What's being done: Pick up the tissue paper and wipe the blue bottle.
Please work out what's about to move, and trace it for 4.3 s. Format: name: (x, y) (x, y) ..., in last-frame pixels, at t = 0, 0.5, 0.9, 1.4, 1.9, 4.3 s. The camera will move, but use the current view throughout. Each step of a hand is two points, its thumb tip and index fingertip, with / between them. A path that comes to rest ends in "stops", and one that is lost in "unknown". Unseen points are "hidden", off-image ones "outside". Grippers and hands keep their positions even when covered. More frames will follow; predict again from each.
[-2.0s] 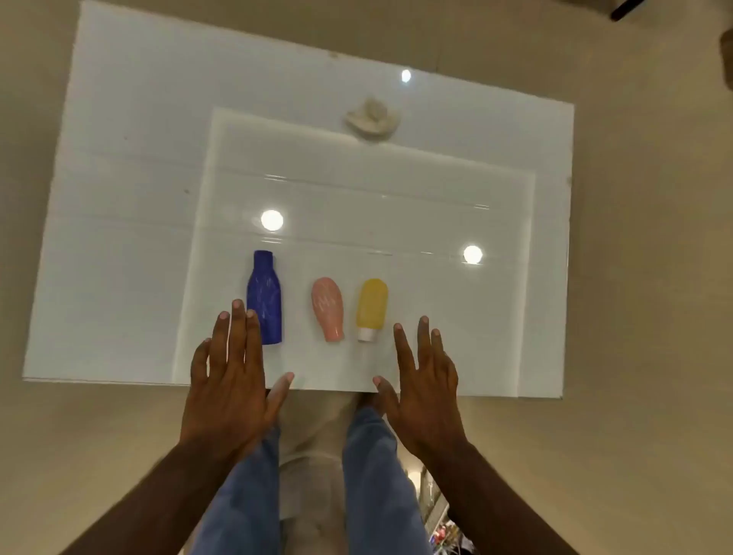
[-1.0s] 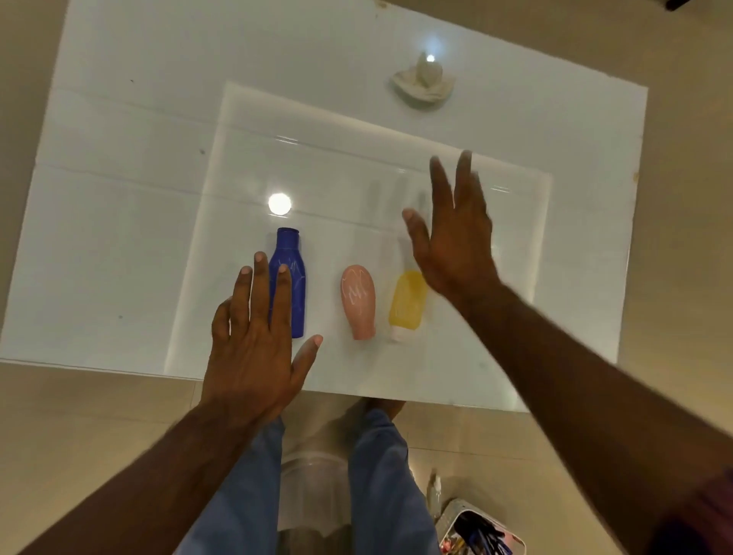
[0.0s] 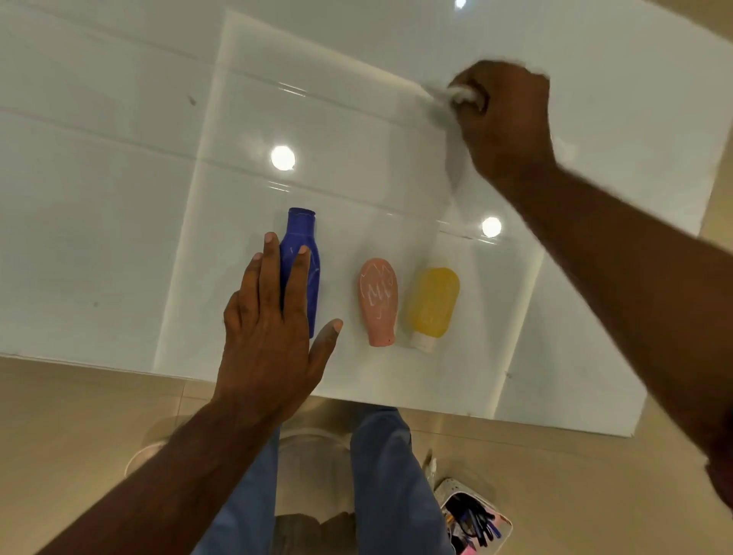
blue plastic bottle: (300, 269) (311, 267) (324, 301) hidden hidden (364, 394)
crumpled white tissue paper: (462, 95) (428, 309) (412, 307) hidden hidden (440, 424)
left hand: (339, 321)/(295, 253) (332, 305)/(302, 245) (344, 335)/(316, 282) unknown
right hand: (467, 93)/(456, 98) (413, 331)/(432, 298) (414, 326)/(430, 294) unknown

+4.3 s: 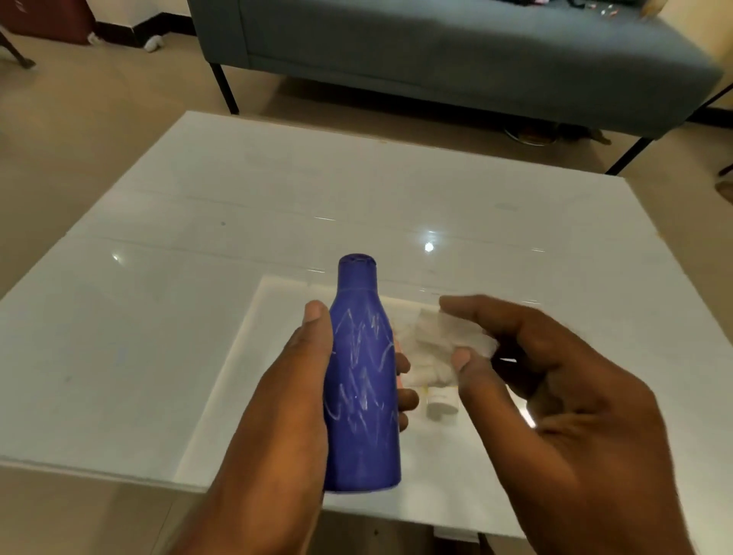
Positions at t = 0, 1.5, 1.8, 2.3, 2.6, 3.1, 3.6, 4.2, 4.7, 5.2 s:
blue plastic bottle: (361, 378) (377, 382) (387, 377) (407, 402) (384, 356) (369, 364) (392, 372) (383, 367) (365, 359) (347, 358)
crumpled white tissue paper: (449, 341) (380, 363) (419, 343) (445, 324) (359, 396) (396, 329) (440, 326) (414, 328) (410, 360) (381, 368)
left hand: (310, 295)/(380, 340) (358, 331)/(393, 346) (367, 337)/(395, 347) (362, 325)/(434, 344) (293, 303)/(411, 328) (321, 296)/(390, 311) (374, 319)/(406, 334) (366, 319)/(393, 325) (346, 315)/(376, 329) (325, 318)/(370, 326)
right hand: (449, 349)/(449, 301) (408, 389)/(394, 355) (446, 365)/(434, 337) (459, 348)/(451, 320) (398, 421)/(365, 390) (449, 368)/(403, 327) (472, 334)/(452, 293) (425, 357)/(423, 299) (410, 355)/(414, 325) (379, 387)/(387, 345)

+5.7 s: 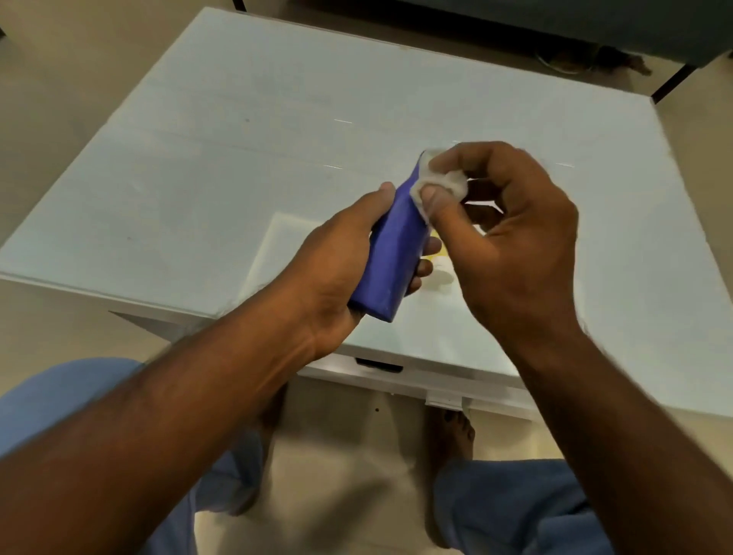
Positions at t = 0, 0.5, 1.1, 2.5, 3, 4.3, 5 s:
blue plastic bottle: (400, 238) (399, 232) (362, 202) (374, 206) (363, 204) (381, 236) (365, 216)
crumpled white tissue paper: (438, 183) (444, 184) (375, 260) (414, 218) (399, 239) (424, 203) (369, 258)
left hand: (392, 194)/(414, 213) (388, 187)/(412, 204) (339, 170)/(384, 189) (353, 174)/(390, 188) (348, 169)/(391, 191) (362, 164)/(410, 191) (354, 169)/(401, 196)
right hand: (429, 188)/(440, 168) (436, 192)/(444, 171) (380, 270)/(363, 258) (415, 215)/(409, 194) (391, 245)/(385, 227) (418, 206)/(425, 178) (372, 260)/(363, 238)

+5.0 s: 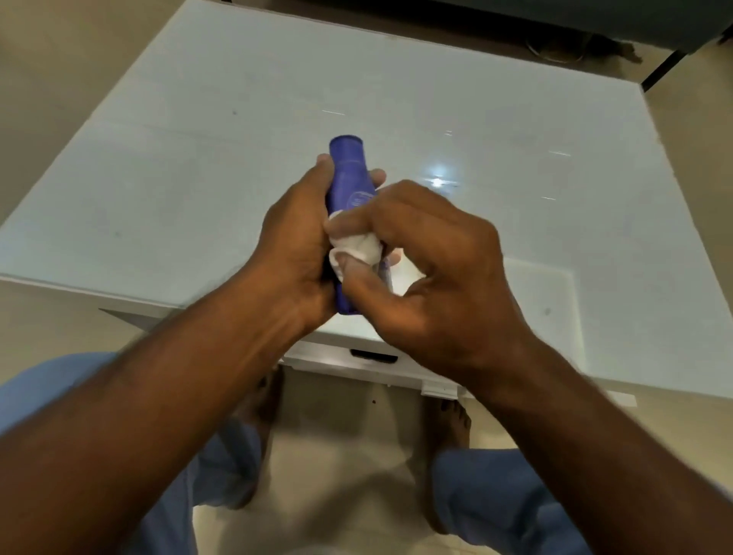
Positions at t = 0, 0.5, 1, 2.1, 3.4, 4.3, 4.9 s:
blue plastic bottle: (353, 206) (360, 260) (372, 255) (350, 238) (377, 234) (385, 265) (353, 230)
crumpled white tissue paper: (356, 247) (381, 228) (396, 203) (377, 223) (417, 193) (413, 206) (357, 276)
left hand: (340, 158)/(389, 185) (387, 171)/(401, 199) (392, 182)/(412, 205) (360, 172)/(385, 192) (389, 156)/(399, 172) (390, 197)/(415, 211) (353, 167)/(383, 177)
right hand: (360, 249)/(350, 227) (380, 232)/(376, 217) (405, 203)/(398, 187) (381, 229)/(369, 212) (427, 198)/(425, 173) (427, 212)/(415, 198) (389, 263)/(367, 256)

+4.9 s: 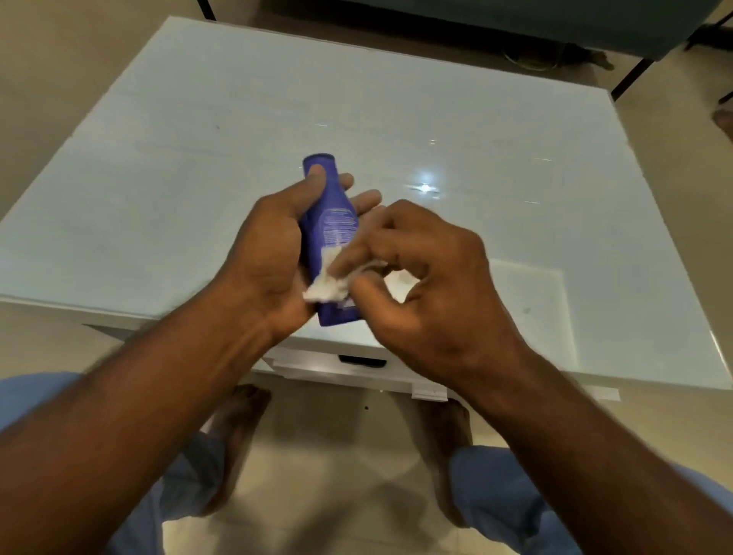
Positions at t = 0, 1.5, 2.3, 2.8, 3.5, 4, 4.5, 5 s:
blue plastic bottle: (332, 238) (360, 264) (353, 260) (356, 270) (371, 224) (346, 264) (355, 263) (332, 251)
crumpled white tissue paper: (336, 283) (375, 219) (389, 229) (406, 192) (408, 191) (362, 235) (382, 212) (367, 239)
left hand: (328, 178)/(359, 187) (355, 197)/(381, 210) (364, 197)/(387, 204) (392, 205)/(409, 196) (408, 221)/(408, 199) (343, 174)/(378, 192) (350, 176)/(380, 209) (331, 165)/(369, 196)
right hand: (366, 269)/(344, 263) (385, 224)/(378, 213) (399, 222)/(390, 204) (425, 187)/(413, 165) (415, 192)/(408, 180) (370, 223)/(371, 214) (387, 201)/(385, 187) (368, 218)/(365, 220)

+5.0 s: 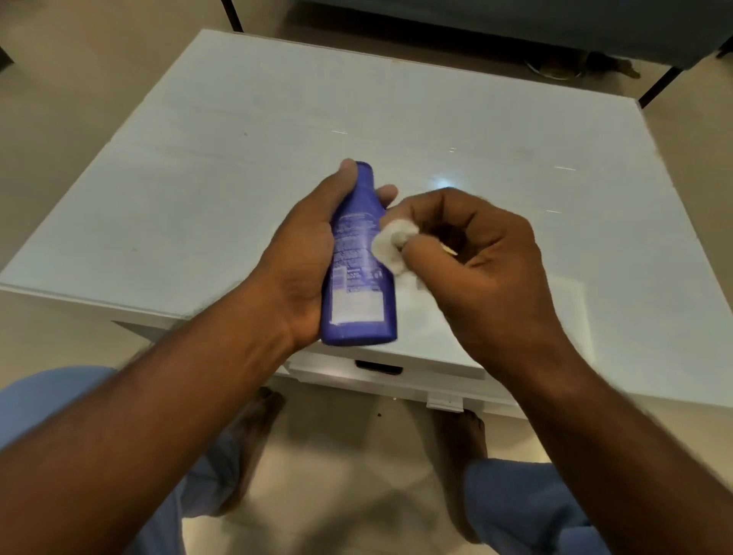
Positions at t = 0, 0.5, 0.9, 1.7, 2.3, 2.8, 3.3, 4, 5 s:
blue plastic bottle: (359, 257) (320, 231) (305, 216) (309, 221) (352, 240) (353, 236) (351, 235) (356, 234) (388, 254)
crumpled white tissue paper: (395, 246) (380, 261) (334, 288) (324, 308) (393, 243) (386, 256) (381, 295) (391, 280) (396, 284)
left hand: (360, 173)/(396, 203) (290, 157)/(327, 168) (249, 154)/(286, 165) (262, 158)/(301, 174) (327, 176)/(368, 189) (364, 169)/(365, 179) (360, 165)/(357, 177) (340, 158)/(355, 179) (380, 188)/(387, 212)
right hand: (397, 226)/(394, 228) (376, 242)/(371, 244) (341, 282)/(349, 268) (330, 303)/(341, 286) (395, 231)/(400, 225) (389, 241)/(388, 230) (378, 291)/(373, 281) (392, 275)/(385, 274) (400, 280)/(387, 282)

